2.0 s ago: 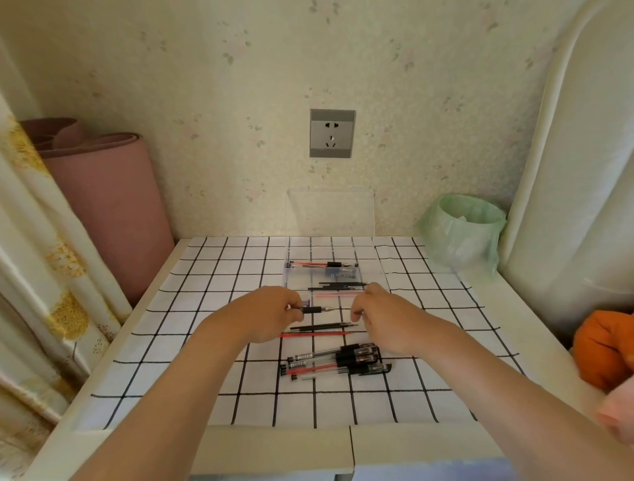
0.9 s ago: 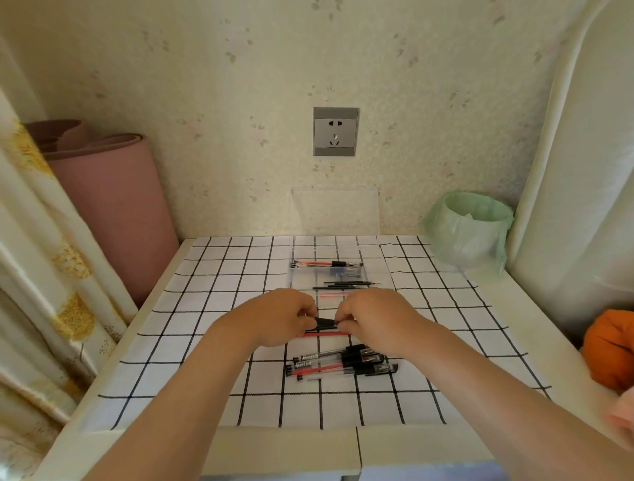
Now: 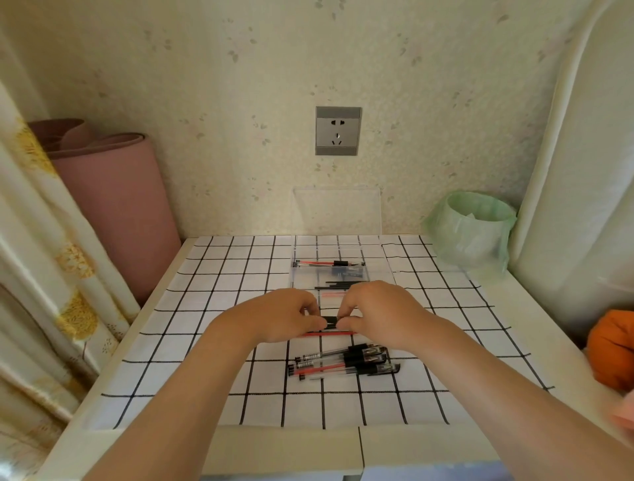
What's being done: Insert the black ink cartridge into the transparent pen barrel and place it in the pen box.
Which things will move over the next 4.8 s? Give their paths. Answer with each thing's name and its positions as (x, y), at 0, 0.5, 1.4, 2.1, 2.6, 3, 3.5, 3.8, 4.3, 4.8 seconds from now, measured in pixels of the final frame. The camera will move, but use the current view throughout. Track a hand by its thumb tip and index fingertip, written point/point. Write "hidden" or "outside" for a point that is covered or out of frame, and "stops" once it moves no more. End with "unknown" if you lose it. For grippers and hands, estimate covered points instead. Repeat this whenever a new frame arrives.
transparent pen barrel with black grip: (323, 319) (326, 315) (276, 302) (305, 302) (306, 313) (307, 314) (292, 279) stops
black ink cartridge: hidden hidden (337, 300) (338, 311) (331, 324) stops
black ink cartridge: (345, 283) (345, 283) (345, 283) (345, 283) (345, 283) (345, 283) (345, 283) (331, 283) (330, 283) (336, 282)
left hand: (324, 319)/(317, 323) (331, 316)/(326, 318) (280, 303)/(278, 303) (312, 312)/(313, 311) (310, 315)/(310, 315) (310, 318)/(311, 316) (292, 277)/(295, 277) (291, 288)/(297, 280) (297, 281)/(298, 277) (301, 281)/(311, 277)
right hand: (334, 321)/(337, 319) (336, 318)/(342, 308) (362, 298)/(361, 299) (348, 309)/(347, 311) (377, 315)/(374, 308) (375, 317)/(371, 312) (344, 276)/(335, 280) (336, 281)/(332, 284) (338, 281)/(341, 285) (352, 290)/(340, 286)

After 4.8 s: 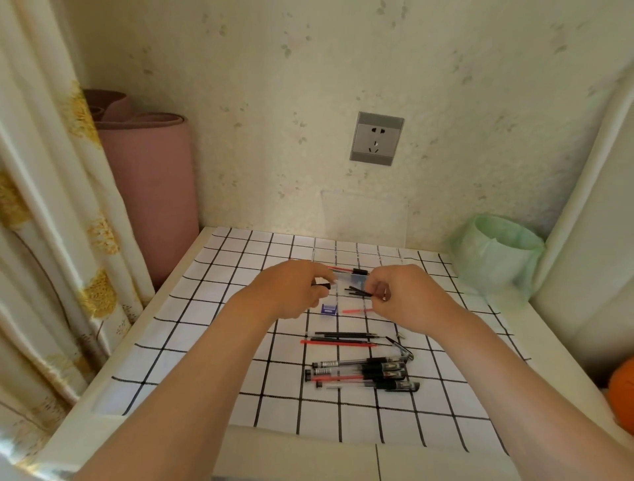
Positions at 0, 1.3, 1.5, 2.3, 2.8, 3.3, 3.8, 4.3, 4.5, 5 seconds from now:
transparent pen barrel with black grip: (319, 286) (336, 308) (338, 311) (342, 315) stops
black ink cartridge: (361, 291) (353, 310) (351, 311) hidden hidden hidden hidden hidden hidden hidden
left hand: (326, 285)/(336, 283) (346, 308)/(362, 302) (348, 310)/(364, 298) (349, 314)/(363, 316) (349, 315)/(361, 316) (355, 317)/(357, 316) (355, 322)/(354, 322) stops
right hand: (376, 301)/(365, 295) (371, 312)/(366, 309) (377, 309)/(361, 292) (393, 322)/(387, 322) (368, 321)/(364, 314) (359, 322)/(356, 316) (358, 316)/(359, 321) (360, 315)/(356, 315) (361, 320)/(361, 318) (358, 315)/(356, 320)

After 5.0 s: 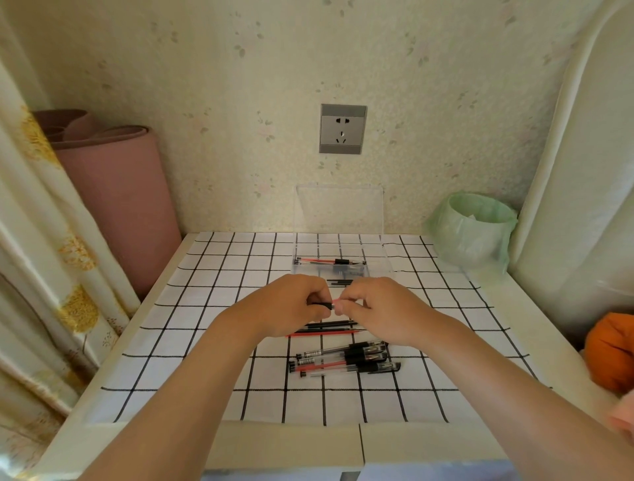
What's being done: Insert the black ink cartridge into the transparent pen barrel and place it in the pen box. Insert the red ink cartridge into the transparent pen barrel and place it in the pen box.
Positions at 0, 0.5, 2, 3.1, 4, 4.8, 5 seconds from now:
transparent pen barrel with black grip: (319, 303) (319, 303) (322, 305) (319, 293) (322, 262) (329, 261) (329, 261)
clear pen cap with black clip: hidden hidden (360, 304) (348, 294) (347, 263) (359, 263) (359, 263)
left hand: (329, 310)/(331, 310) (330, 309)/(331, 309) (336, 312)/(339, 313) (332, 299)/(337, 288) (304, 292)/(295, 266) (333, 338)/(336, 334) (332, 353)/(334, 342)
right hand: (333, 304)/(334, 309) (336, 308)/(334, 305) (350, 311)/(348, 303) (334, 299)/(326, 295) (352, 258)/(352, 269) (349, 327)/(341, 327) (362, 346)/(352, 331)

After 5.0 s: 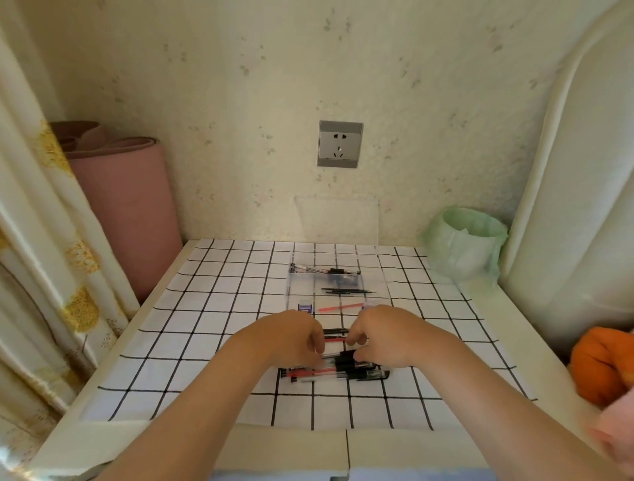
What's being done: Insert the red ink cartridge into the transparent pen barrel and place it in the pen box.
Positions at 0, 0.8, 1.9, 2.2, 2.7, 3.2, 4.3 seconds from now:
transparent pen barrel with black grip: (332, 356) (322, 329) (301, 324) (307, 325) (316, 312) (310, 305) (320, 309)
clear pen cap with black clip: hidden (343, 329) (368, 328) hidden hidden hidden hidden
small silver pen tip: hidden hidden (324, 327) (329, 326) (332, 318) (334, 310) (335, 309)
left hand: (322, 360)/(325, 349) (323, 331)/(320, 332) (307, 329)/(303, 327) (310, 323)/(311, 327) (323, 315)/(328, 313) (315, 303)/(319, 310) (321, 302)/(319, 316)
right hand: (352, 353)/(343, 339) (340, 325)/(341, 331) (369, 325)/(355, 325) (366, 333)/(354, 319) (337, 311)/(332, 316) (325, 317)/(331, 300) (328, 310)/(334, 306)

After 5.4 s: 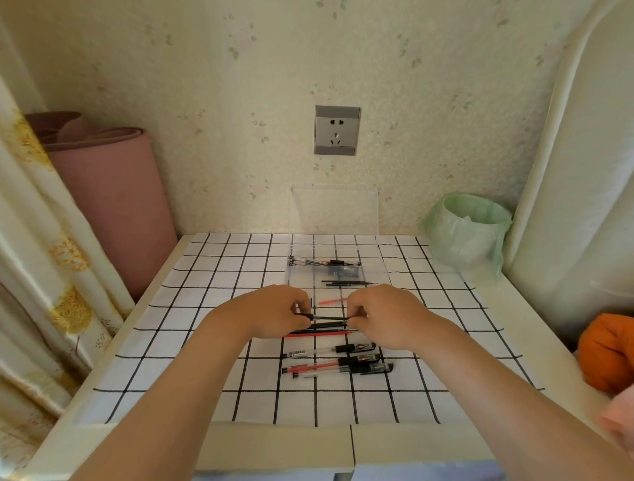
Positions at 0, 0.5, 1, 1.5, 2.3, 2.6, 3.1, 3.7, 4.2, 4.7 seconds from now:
transparent pen barrel with black grip: (299, 314) (309, 298) (312, 310) (314, 315) (289, 293) (290, 290) (290, 285) (307, 292) (306, 291) (306, 309)
black ink cartridge: (330, 318) (343, 310) (329, 321) stops
black ink cartridge: (346, 283) (346, 283) (346, 283) (346, 283) (337, 286) (338, 288) (334, 272) (342, 296) (342, 295) (334, 313)
left hand: (312, 319)/(311, 316) (326, 299)/(327, 294) (319, 310)/(318, 311) (318, 317)/(320, 311) (291, 297)/(297, 280) (292, 294)/(297, 279) (298, 285)/(298, 289) (310, 282)/(324, 296) (312, 284)/(324, 296) (317, 310)/(325, 315)
right hand: (347, 317)/(349, 322) (359, 309)/(359, 313) (380, 311)/(375, 312) (371, 319)/(374, 318) (356, 275)/(347, 280) (355, 275)/(352, 282) (353, 272)/(345, 272) (360, 289)/(350, 288) (360, 290)/(351, 288) (343, 315)/(340, 303)

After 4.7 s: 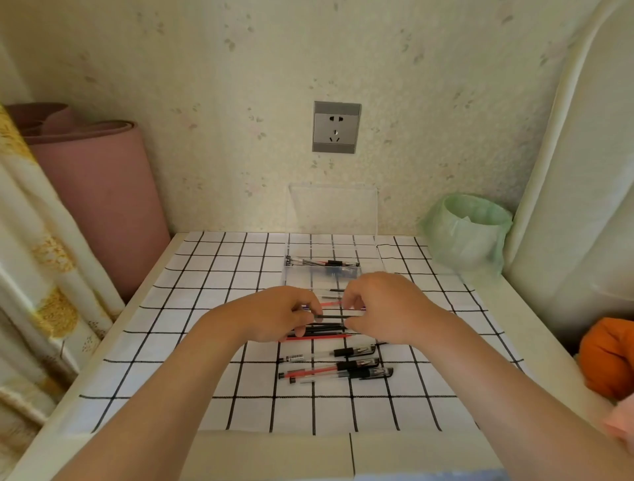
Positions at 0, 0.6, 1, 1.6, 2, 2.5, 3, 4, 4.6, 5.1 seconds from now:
transparent pen barrel with black grip: (304, 311) (317, 307) (318, 310) (321, 313) (320, 310) (313, 316) (314, 324) (317, 317) stops
small silver pen tip: (381, 329) (381, 329) (381, 329) (356, 319) (338, 311) (323, 319) (323, 327) hidden hidden (334, 318)
left hand: (316, 312)/(324, 318) (328, 306)/(334, 306) (325, 307)/(338, 314) (327, 312)/(338, 318) (327, 308)/(338, 317) (325, 322)/(321, 331) (322, 328)/(318, 336) (326, 322)/(325, 327) (328, 316)/(329, 322) (327, 316)/(329, 317)
right hand: (343, 318)/(339, 306) (336, 310)/(334, 309) (381, 312)/(371, 310) (359, 315)/(355, 314) (341, 315)/(337, 310) (327, 322)/(321, 315) (320, 333)/(319, 329) (327, 319)/(331, 327) (331, 316)/(332, 325) (390, 337)/(378, 329)

